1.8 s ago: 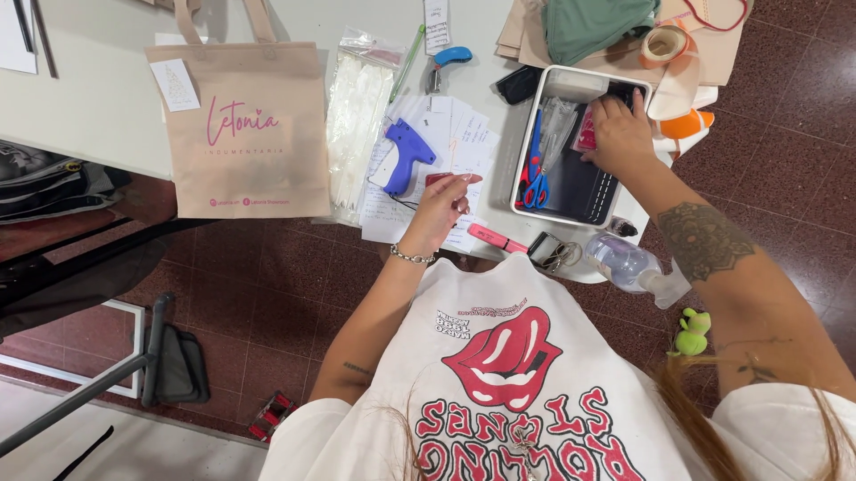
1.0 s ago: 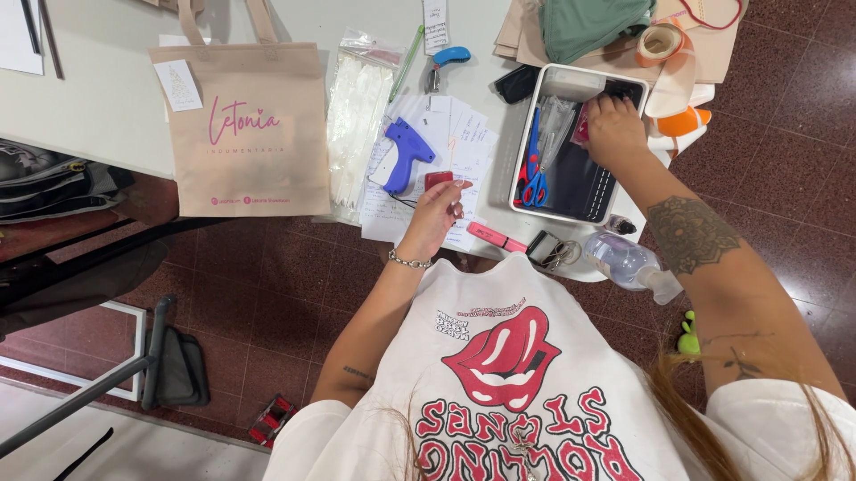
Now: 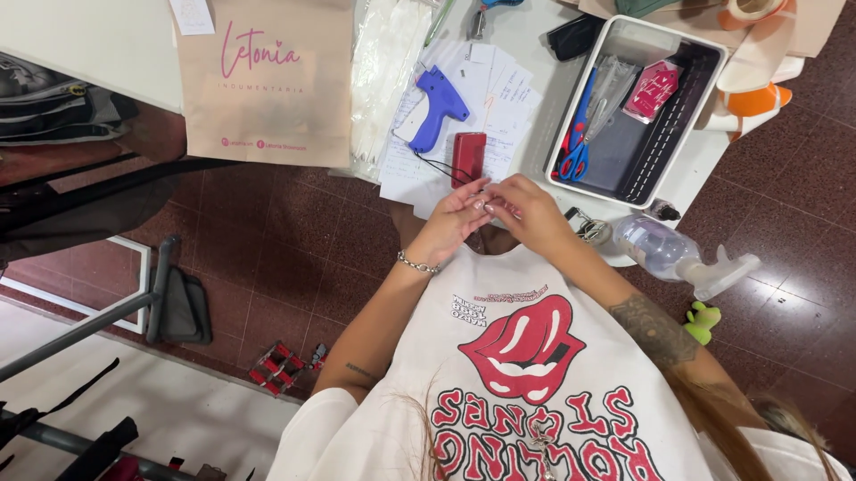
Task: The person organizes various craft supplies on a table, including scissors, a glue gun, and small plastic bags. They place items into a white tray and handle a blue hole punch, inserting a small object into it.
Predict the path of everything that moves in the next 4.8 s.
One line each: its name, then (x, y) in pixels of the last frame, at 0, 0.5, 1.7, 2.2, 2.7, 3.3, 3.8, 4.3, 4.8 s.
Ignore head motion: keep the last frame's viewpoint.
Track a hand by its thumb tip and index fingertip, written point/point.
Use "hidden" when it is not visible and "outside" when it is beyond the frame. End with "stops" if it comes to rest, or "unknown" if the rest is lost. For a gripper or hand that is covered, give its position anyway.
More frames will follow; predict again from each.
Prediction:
small blue stapler: (487, 11) (487, 11) (494, 23) (561, 52) (618, 156) (613, 178) (573, 156) (460, 151) (408, 146)
strip of metal staples: (483, 198) (464, 197) (581, 83) (609, 115) (644, 154) (640, 172) hidden hidden hidden
left hand: (483, 204)/(487, 179) (464, 197)/(465, 169) (476, 31)/(478, 19) (569, 81)/(564, 30) (614, 169)/(626, 124) (619, 187)/(621, 147) (568, 159)/(571, 126) (464, 158)/(458, 124) (428, 161)/(412, 122)
right hand: (490, 209)/(486, 190) (466, 208)/(464, 188) (576, 92)/(592, 72) (612, 105)/(621, 91) (636, 165)/(650, 154) (637, 173)/(650, 165) (591, 179)/(651, 124) (518, 105)/(526, 84) (464, 83)/(466, 71)

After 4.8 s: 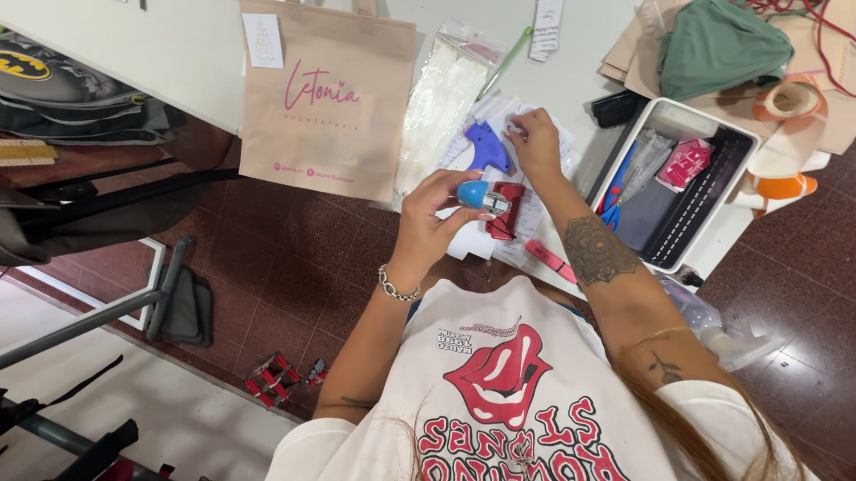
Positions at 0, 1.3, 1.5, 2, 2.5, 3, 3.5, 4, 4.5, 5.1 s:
small blue stapler: (480, 196) (606, 254) (624, 264) (622, 269) (625, 275) (604, 262) (593, 255) (571, 255) (588, 280) (601, 296)
left hand: (491, 209)/(481, 173) (609, 268)/(613, 230) (627, 278)/(634, 242) (634, 285)/(642, 250) (628, 281)/(634, 250) (588, 273)/(608, 245) (579, 268)/(588, 239) (552, 265)/(564, 240) (571, 303)/(594, 261) (587, 320)/(617, 279)
right hand: (509, 129)/(512, 119) (641, 263)/(662, 249) (634, 273)/(660, 259) (627, 272)/(650, 257) (634, 280)/(692, 243) (612, 274)/(625, 255) (587, 265)/(614, 221) (576, 270)/(595, 243) (601, 286)/(616, 274) (614, 301)/(638, 300)

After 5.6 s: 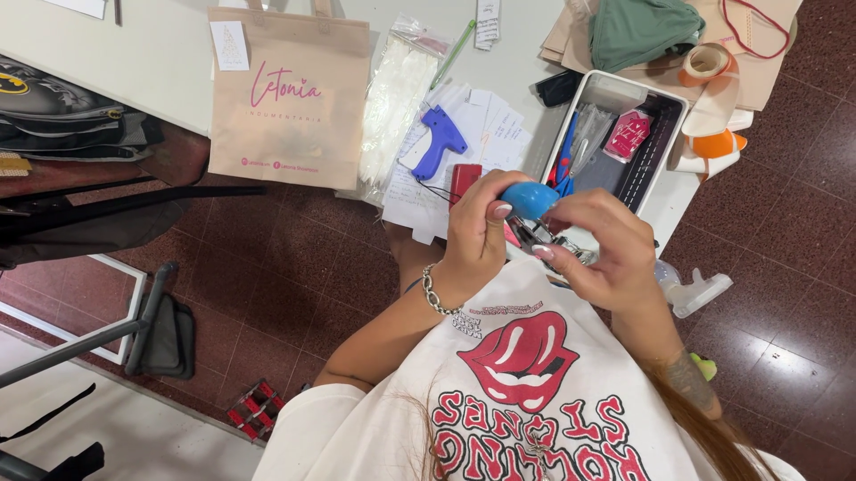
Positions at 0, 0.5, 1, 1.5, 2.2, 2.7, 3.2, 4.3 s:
small blue stapler: (530, 214) (538, 226) (539, 227) (540, 228) (555, 217) (561, 223) stops
left hand: (497, 207)/(528, 179) (506, 214)/(543, 189) (506, 213)/(543, 188) (510, 217)/(544, 190) (526, 191)/(571, 181) (541, 200)/(578, 184) stops
right hand: (536, 242)/(544, 215) (535, 265)/(544, 230) (534, 266)/(546, 234) (533, 271)/(550, 234) (543, 263)/(556, 226) (544, 264)/(559, 233) (541, 266)/(554, 238) (550, 262)/(558, 237)

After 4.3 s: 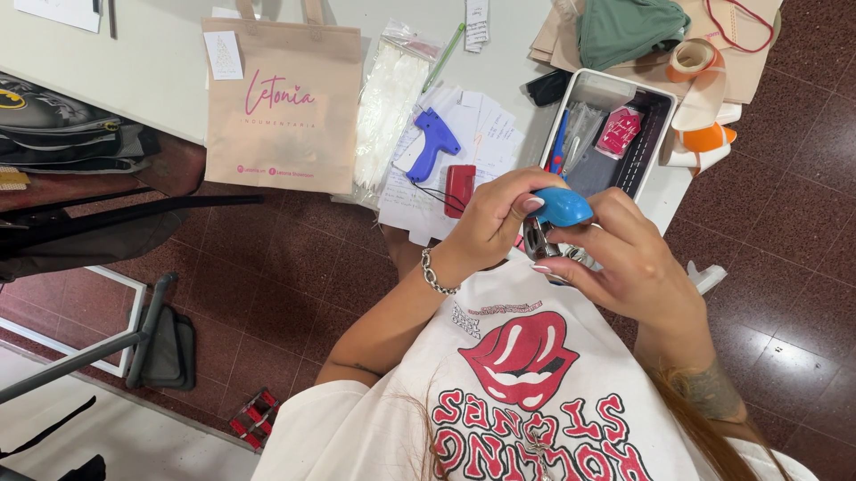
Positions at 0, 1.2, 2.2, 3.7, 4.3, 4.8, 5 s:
small blue stapler: (555, 219) (552, 213) (542, 198) (544, 204) (544, 200) (551, 197) (553, 193)
strip of metal staples: hidden hidden (551, 221) (576, 225) (595, 208) stops
left hand: (535, 196)/(568, 182) (529, 192)/(563, 176) (518, 187)/(548, 162) (511, 197)/(543, 173) (518, 191)/(550, 167) stops
right hand: (544, 256)/(551, 232) (541, 255)/(556, 229) (549, 226)/(553, 223) (599, 218)/(616, 212) (601, 208)/(606, 201) stops

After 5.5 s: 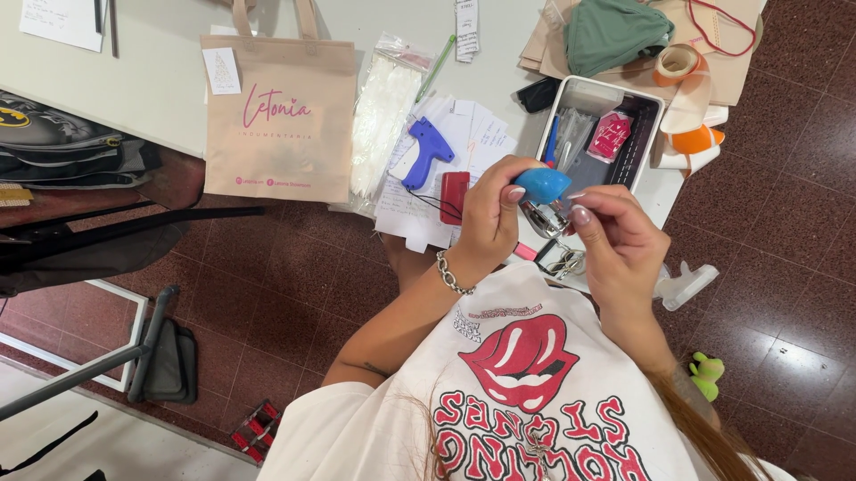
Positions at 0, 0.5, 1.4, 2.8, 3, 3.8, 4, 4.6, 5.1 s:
small blue stapler: (543, 196) (566, 207) (571, 210) (567, 199) (569, 192) (574, 213) (576, 217) (573, 225) (552, 217)
strip of metal staples: (568, 207) hidden hidden (592, 199) (618, 196) hidden hidden hidden hidden
left hand: (511, 189)/(540, 163) (543, 191)/(575, 177) (542, 186)/(573, 174) (548, 162)/(586, 178) (542, 168)/(577, 152) (550, 228)/(568, 181) (555, 233)/(570, 185) (549, 239)/(562, 193) (512, 231)/(541, 193)
right hand: (578, 208)/(577, 198) (578, 188)/(593, 177) (592, 188)/(588, 190) (608, 188)/(601, 191) (622, 196)/(624, 189) (591, 228)/(605, 221) (581, 233)/(596, 228) (579, 240)/(590, 234) (576, 233)/(586, 235)

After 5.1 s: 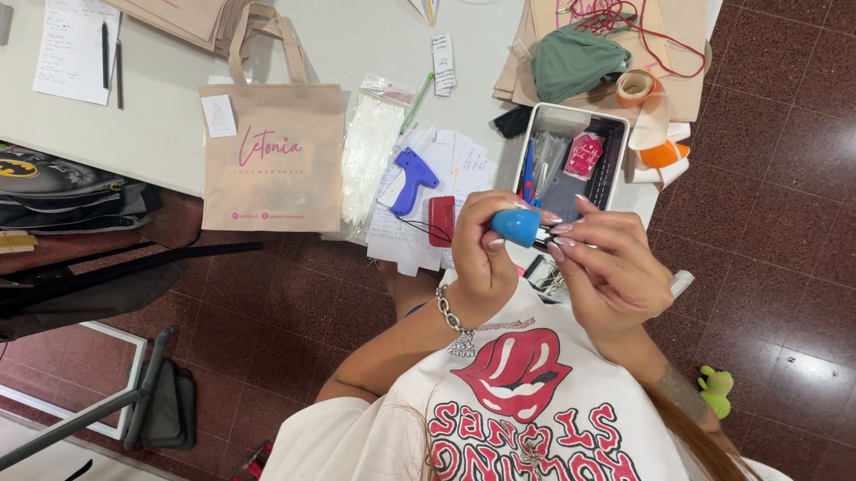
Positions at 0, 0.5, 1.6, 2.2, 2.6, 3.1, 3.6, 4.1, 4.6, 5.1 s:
small blue stapler: (523, 228) (522, 244) (535, 243) (537, 229) (533, 227) (537, 220) (547, 212) (531, 191) (517, 167) (512, 170)
left hand: (486, 243)/(512, 207) (491, 261)/(511, 217) (511, 260)/(527, 215) (500, 242)/(522, 205) (507, 242)/(522, 201) (510, 237)/(527, 198) (522, 226)/(537, 188) (501, 200)/(519, 167) (485, 169)/(504, 151) (474, 176)/(496, 149)
right hand: (547, 242)/(555, 243) (543, 244)/(557, 246) (551, 240)/(565, 235) (570, 238)/(574, 238) (563, 242)/(563, 259) (561, 230)/(564, 247) (578, 219)/(583, 230) (575, 220)/(599, 224) (515, 390)/(503, 390) (520, 393)/(511, 396)

